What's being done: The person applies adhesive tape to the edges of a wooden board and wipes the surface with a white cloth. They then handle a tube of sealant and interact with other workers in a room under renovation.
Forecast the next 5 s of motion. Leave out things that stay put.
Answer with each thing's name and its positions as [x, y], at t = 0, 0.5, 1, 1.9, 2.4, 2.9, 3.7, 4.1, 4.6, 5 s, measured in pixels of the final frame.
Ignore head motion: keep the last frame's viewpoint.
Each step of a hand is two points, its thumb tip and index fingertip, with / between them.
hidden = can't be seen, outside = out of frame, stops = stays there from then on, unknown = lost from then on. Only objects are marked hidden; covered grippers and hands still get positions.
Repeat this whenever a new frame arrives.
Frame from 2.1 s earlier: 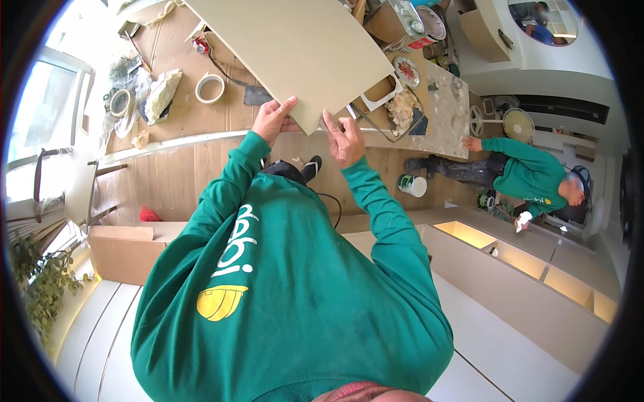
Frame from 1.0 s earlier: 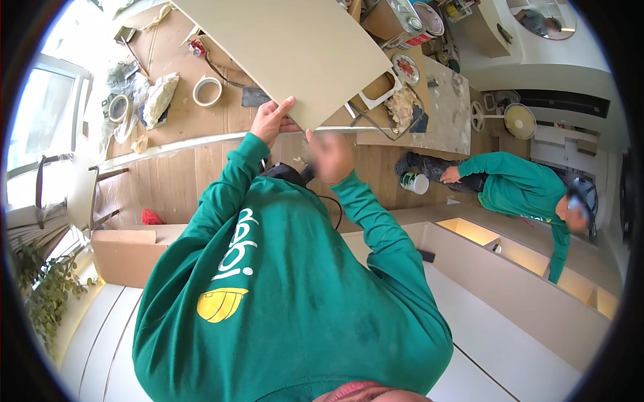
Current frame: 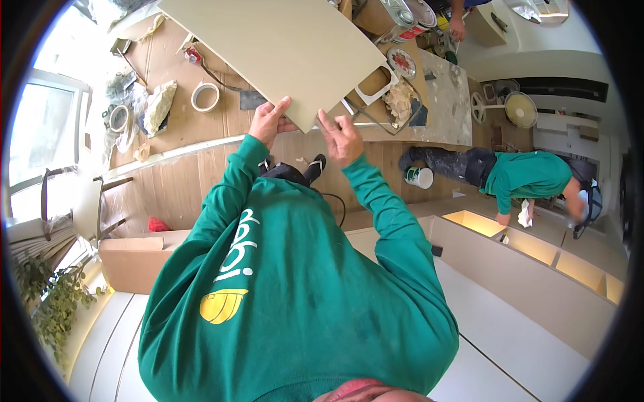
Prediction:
beige wooden board: [282, 46] [280, 44] [278, 37] [272, 36] [249, 43] [254, 44] [267, 25] [273, 22] [267, 23] [271, 28]
small folded piece of sandpaper: [324, 123] [319, 125] [311, 141] [349, 87] [358, 41] [350, 72] [375, 80] [365, 79] stops
left hand: [287, 99]/[295, 103] [287, 99]/[294, 103] [284, 98]/[291, 105] [279, 100]/[286, 108] [253, 103]/[250, 102] [234, 97]/[227, 98] [364, 48]/[362, 37] [364, 50]/[351, 47] stops
right hand: [324, 141]/[313, 119] [321, 140]/[310, 122] [311, 157]/[300, 140] [349, 100]/[346, 83] [361, 45]/[358, 49] [350, 74]/[342, 72] [381, 82]/[373, 78] [362, 82]/[365, 70] [353, 82]/[350, 70] [366, 84]/[365, 66]

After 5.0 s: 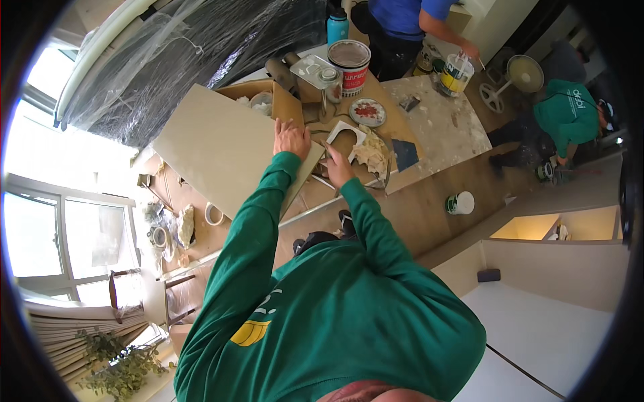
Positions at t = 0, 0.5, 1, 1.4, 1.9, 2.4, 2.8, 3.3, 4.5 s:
beige wooden board: [229, 149] [229, 146] [225, 154] [221, 151] [227, 150] [227, 150] [227, 150] [227, 150] [210, 156]
small folded piece of sandpaper: [324, 153] [328, 150] [328, 154] [343, 176] [391, 195] [406, 209] [363, 272] [363, 293] [307, 284]
left hand: [308, 129]/[300, 131] [307, 129]/[299, 132] [303, 130]/[296, 134] [319, 151]/[314, 146] [318, 148]/[320, 132] [320, 142]/[323, 115] [286, 229]/[281, 204] [260, 242]/[241, 220] [256, 191]/[255, 173]
right hand: [328, 158]/[321, 141] [329, 160]/[326, 141] [323, 166]/[323, 147] [343, 185]/[345, 171] [388, 202]/[389, 191] [401, 216]/[406, 205] [361, 277]/[365, 268] [359, 301]/[364, 290] [302, 289]/[314, 277]

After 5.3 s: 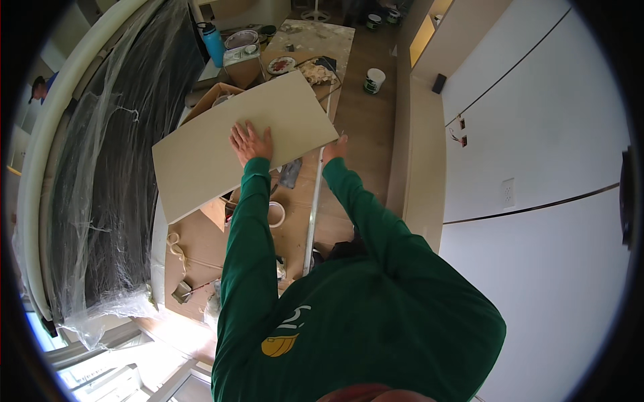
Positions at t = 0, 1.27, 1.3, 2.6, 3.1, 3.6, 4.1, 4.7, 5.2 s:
beige wooden board: [240, 139] [273, 117] [273, 117] [273, 117] [273, 123] [270, 116] [269, 117] [254, 136] [241, 136]
small folded piece of sandpaper: [330, 147] [372, 179] [371, 179] [324, 177] [330, 154] [329, 154] [336, 160] [343, 166] [335, 145]
left hand: [267, 129]/[245, 121] [249, 130]/[240, 126] [253, 133]/[246, 130] [332, 168]/[323, 181] [335, 145]/[323, 160] [334, 150]/[323, 165] [334, 147]/[325, 165] [348, 159]/[343, 177] [349, 139]/[331, 153]
right hand: [329, 138]/[343, 133] [377, 183]/[373, 178] [377, 181]/[372, 176] [286, 67]/[282, 70] [262, 97]/[252, 95] [266, 99]/[255, 94] [266, 98]/[255, 94] [265, 94]/[255, 90] [263, 85]/[261, 83]

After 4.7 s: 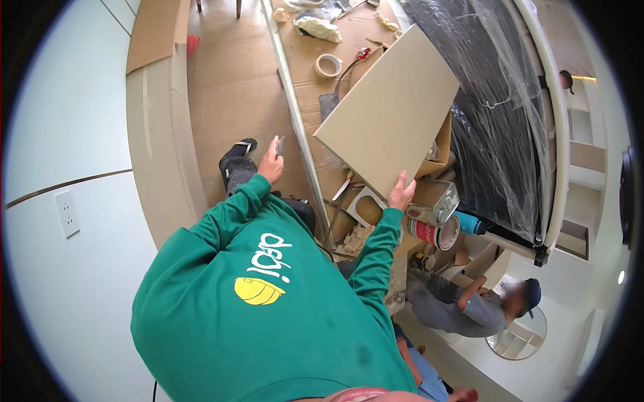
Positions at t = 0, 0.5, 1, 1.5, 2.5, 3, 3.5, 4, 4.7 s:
beige wooden board: [394, 111] [402, 113] [397, 109] [397, 111] [406, 93] [398, 115] [387, 105] [388, 88] [383, 106]
small folded piece of sandpaper: [280, 147] [315, 133] [292, 153] hidden hidden [337, 52] [303, 59] [273, 67] [273, 75]
left hand: [279, 157]/[274, 135] [300, 154]/[316, 118] [285, 157]/[313, 127] [282, 178]/[305, 155] [348, 67]/[341, 72] [341, 61]/[337, 66] [336, 40]/[330, 50] [288, 48]/[283, 65] [294, 60]/[294, 68]
right hand: [404, 171]/[411, 177] [411, 180]/[411, 189] [408, 177]/[408, 189] [406, 173]/[404, 179] [388, 167]/[384, 176] [318, 167]/[318, 173] [313, 142]/[315, 149] [309, 120]/[310, 145] [350, 124]/[379, 136]

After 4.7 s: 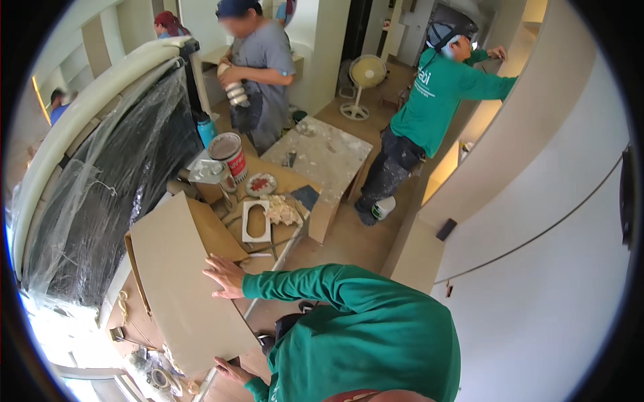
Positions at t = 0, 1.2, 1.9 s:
left hand: [213, 359]/[217, 354] [210, 351]/[208, 346] [149, 329]/[156, 327]
right hand: [215, 294]/[205, 269] [152, 190]/[169, 185] [239, 204]/[250, 202]

